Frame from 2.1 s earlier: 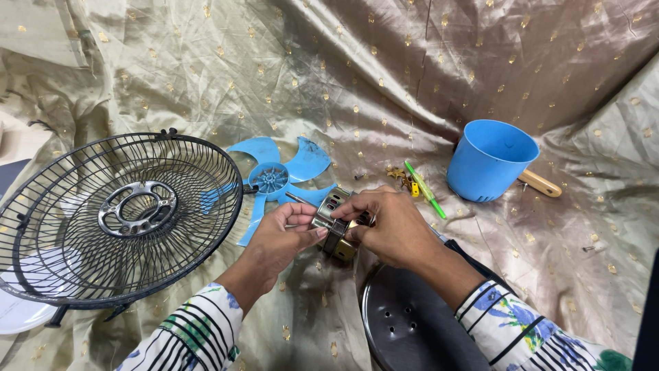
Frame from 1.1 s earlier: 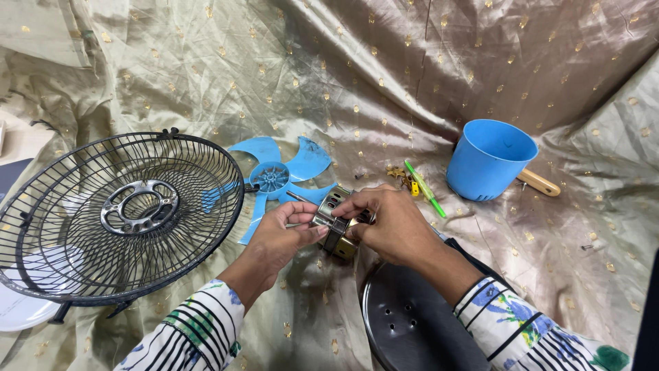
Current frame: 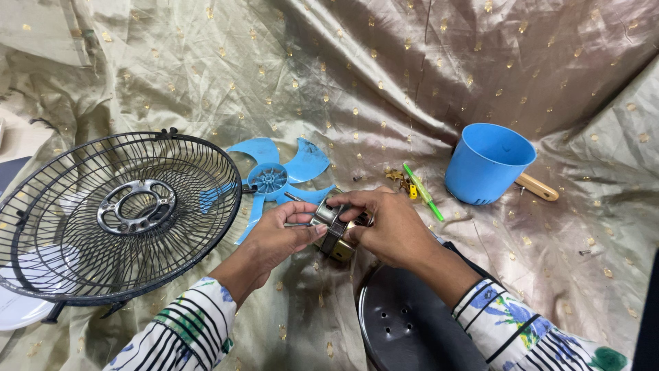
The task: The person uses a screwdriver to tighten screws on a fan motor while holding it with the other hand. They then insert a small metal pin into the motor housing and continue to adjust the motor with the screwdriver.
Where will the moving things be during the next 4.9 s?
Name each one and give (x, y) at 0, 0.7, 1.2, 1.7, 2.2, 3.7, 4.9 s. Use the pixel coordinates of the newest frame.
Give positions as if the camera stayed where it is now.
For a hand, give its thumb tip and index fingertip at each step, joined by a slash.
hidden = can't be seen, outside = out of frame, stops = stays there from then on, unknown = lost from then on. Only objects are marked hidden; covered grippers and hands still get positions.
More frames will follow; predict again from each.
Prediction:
thin metal pin: (299, 225) (316, 215) (316, 215) (304, 226) (304, 224) (317, 218) hidden
right hand: (352, 241)/(332, 203) (353, 237)/(335, 208) (353, 238)/(339, 210) (352, 235)/(340, 213) stops

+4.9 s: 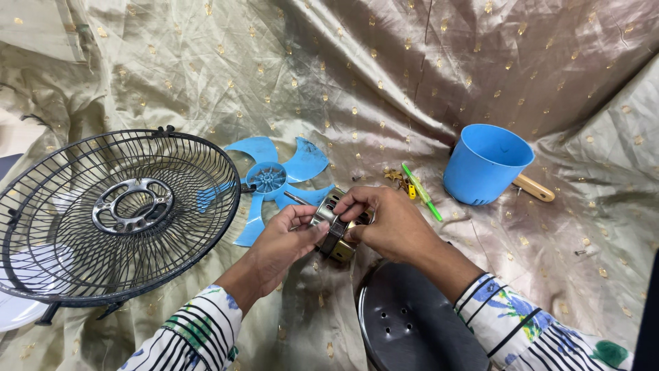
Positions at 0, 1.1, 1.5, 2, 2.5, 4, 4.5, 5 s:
left hand: (324, 226)/(321, 212) (324, 230)/(322, 214) (327, 219)/(318, 213) (328, 220)/(321, 203) (315, 235)/(313, 212) (315, 233)/(321, 225) (317, 239)/(317, 230) (319, 234)/(321, 225)

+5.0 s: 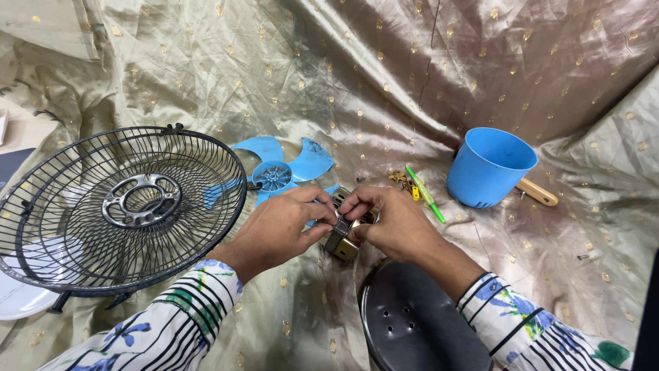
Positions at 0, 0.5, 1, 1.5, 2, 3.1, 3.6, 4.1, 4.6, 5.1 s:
metal fan motor: (343, 226) (344, 224) (344, 222) (342, 218) (349, 215) (338, 207) stops
black-handled screwdriver: hidden hidden hidden (456, 246) (456, 246) (454, 237) (404, 241) (410, 238) (417, 230) (411, 225)
left hand: (327, 232)/(330, 224) (325, 236)/(325, 225) (330, 230)/(331, 221) (359, 264)/(334, 205) (359, 253)/(328, 203) (347, 219)/(319, 176) (343, 221)/(316, 184) (345, 223)/(318, 185) stops
right hand: (356, 234)/(346, 214) (357, 236)/(348, 213) (357, 233)/(348, 211) (354, 231)/(348, 198) (348, 252)/(371, 193) (440, 217)/(446, 221) (401, 221)/(392, 236) (404, 214)/(401, 239) (394, 210)/(406, 238) (385, 245)/(408, 210)

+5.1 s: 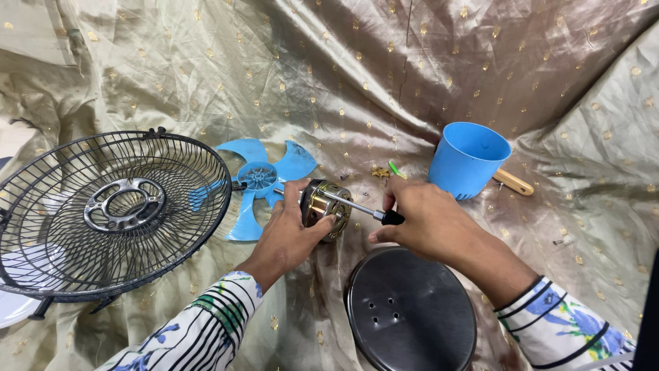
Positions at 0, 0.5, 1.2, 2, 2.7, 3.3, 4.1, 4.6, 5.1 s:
right hand: (369, 240)/(391, 206) (375, 232)/(397, 214) (375, 216)/(385, 227) (372, 225)/(405, 244) (384, 220)/(410, 221) (378, 236)/(397, 211) (382, 225)/(410, 234) (383, 223)/(402, 219) (386, 220)/(408, 221)

